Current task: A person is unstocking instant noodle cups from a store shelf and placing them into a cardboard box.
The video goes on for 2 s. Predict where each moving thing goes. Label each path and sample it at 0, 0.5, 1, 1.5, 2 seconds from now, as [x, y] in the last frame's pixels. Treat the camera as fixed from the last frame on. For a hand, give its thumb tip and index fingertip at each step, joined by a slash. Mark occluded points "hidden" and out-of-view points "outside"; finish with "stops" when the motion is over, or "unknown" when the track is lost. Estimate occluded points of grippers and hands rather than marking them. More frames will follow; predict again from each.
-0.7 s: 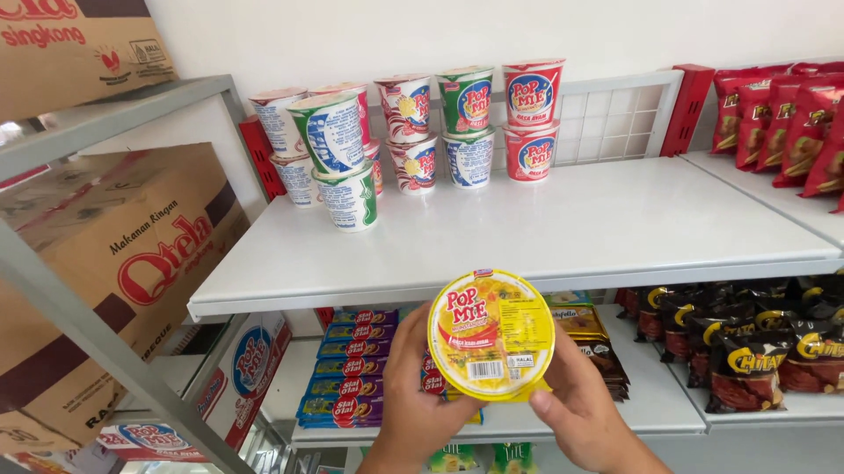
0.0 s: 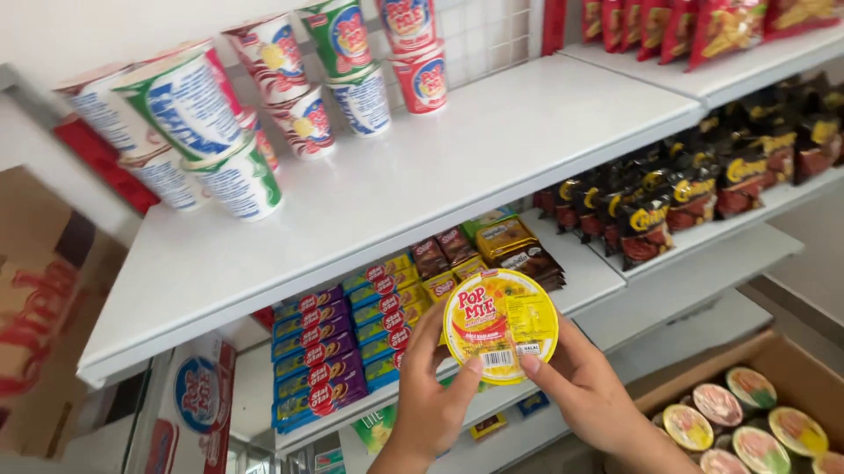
yellow Pop Mie noodle cup: [500, 327] [690, 427] outside outside outside
left hand: [478, 357]/[463, 303] [671, 436]/[660, 392] outside outside outside
right hand: [523, 356]/[512, 311] [704, 458]/[699, 430] outside outside outside

